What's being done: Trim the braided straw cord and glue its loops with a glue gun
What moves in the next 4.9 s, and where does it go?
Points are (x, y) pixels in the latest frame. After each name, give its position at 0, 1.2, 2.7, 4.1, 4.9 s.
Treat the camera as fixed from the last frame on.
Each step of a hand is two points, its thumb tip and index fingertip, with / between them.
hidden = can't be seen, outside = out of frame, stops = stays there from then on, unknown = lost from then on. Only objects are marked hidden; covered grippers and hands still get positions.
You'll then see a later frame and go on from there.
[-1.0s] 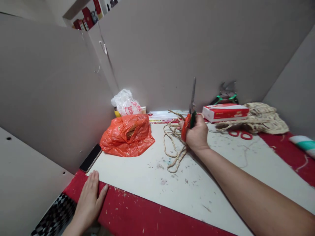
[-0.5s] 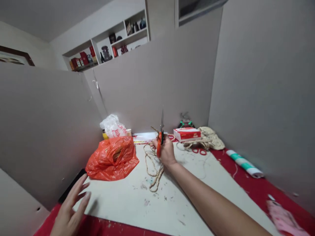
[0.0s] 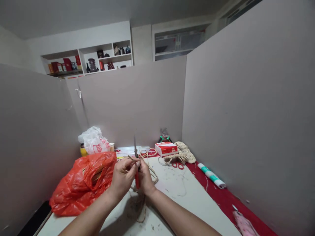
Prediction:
large scissors with orange and green handles: (136, 164) (194, 160) (199, 172) stops
braided straw cord: (145, 180) (140, 181) (139, 187) (142, 188) (143, 184)
left hand: (138, 163)/(141, 161) (128, 166)/(131, 165) (132, 173)/(135, 174) (135, 172)/(135, 173) (136, 172)/(139, 171)
right hand: (132, 162)/(132, 159) (192, 158)/(196, 156) (137, 172)/(135, 174) (137, 172)/(133, 169) (137, 168)/(136, 166)

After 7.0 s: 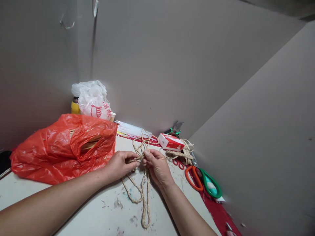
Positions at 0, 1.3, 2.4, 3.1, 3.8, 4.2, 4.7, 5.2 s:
left hand: (139, 164)/(143, 163) (138, 158)/(141, 161) (134, 155)/(135, 156) (135, 156)/(142, 152) (141, 160)/(147, 157) (142, 155)/(146, 155) (145, 159)/(149, 165) (144, 159)/(143, 166)
right hand: (145, 152)/(146, 153) (148, 152)/(147, 149) (141, 159)/(138, 158) (139, 154)/(141, 159) (140, 154)/(143, 156) (144, 154)/(144, 144) (148, 162)/(142, 150) (144, 160)/(140, 154)

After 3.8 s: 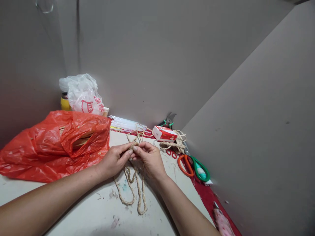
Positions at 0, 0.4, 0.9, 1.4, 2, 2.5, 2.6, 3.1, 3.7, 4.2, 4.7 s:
braided straw cord: (133, 172) (131, 172) (132, 172) (135, 171) (136, 169) (135, 168) (135, 168) (135, 167) stops
woven straw sandal with wide strap: (171, 146) (171, 146) (171, 146) (171, 146) (171, 146) (171, 146) (171, 142) (177, 145) (166, 150) (165, 147) (164, 148)
left hand: (134, 152)/(140, 149) (135, 148)/(139, 147) (137, 151)/(141, 157) (137, 152)/(136, 158) (136, 156)/(133, 162) (134, 153)/(129, 161) stops
right hand: (133, 147)/(136, 149) (137, 147)/(137, 137) (140, 154)/(136, 143) (137, 153)/(133, 147) (138, 148)/(136, 147) (181, 143)/(191, 137) (175, 145)/(184, 137) (184, 140)/(181, 135) (172, 143)/(170, 140) (168, 141)/(166, 135) (167, 147)/(165, 140)

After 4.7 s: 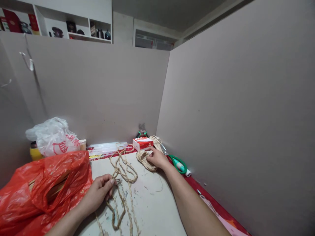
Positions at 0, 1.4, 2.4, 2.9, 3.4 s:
woven straw sandal with wide strap: (147, 160) (144, 144) stops
right hand: (149, 158)/(146, 152) (146, 143)/(148, 140) stops

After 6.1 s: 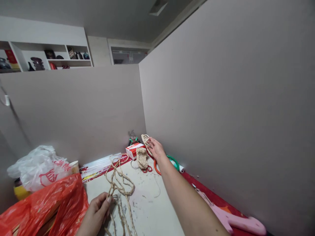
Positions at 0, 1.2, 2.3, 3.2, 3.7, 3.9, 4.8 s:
large scissors with orange and green handles: (166, 163) (166, 163) (166, 163) (166, 163) (166, 163) (166, 163) (157, 164)
braided straw cord: (120, 197) (119, 197) (120, 199) (121, 202) (121, 205) stops
woven straw sandal with thin strap: hidden (143, 139) (148, 140) (148, 138) (138, 147) (132, 151) (132, 151)

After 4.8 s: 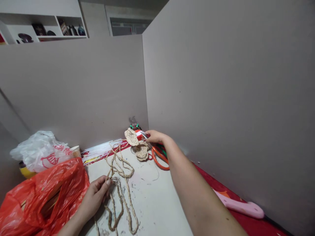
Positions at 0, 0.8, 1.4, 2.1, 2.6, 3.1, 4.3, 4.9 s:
large scissors with orange and green handles: (157, 150) (163, 153) (163, 153) (163, 153) hidden hidden hidden hidden
woven straw sandal with thin strap: (131, 137) (132, 139) (130, 139) (112, 135) (103, 142) (103, 142) (106, 140) (106, 140)
right hand: (143, 141)/(143, 140) (132, 140)/(136, 132) (133, 139)/(132, 131) (113, 138)/(116, 134) (105, 143)/(109, 139) (105, 142)/(109, 139) (107, 141)/(111, 138) (108, 143)/(109, 139)

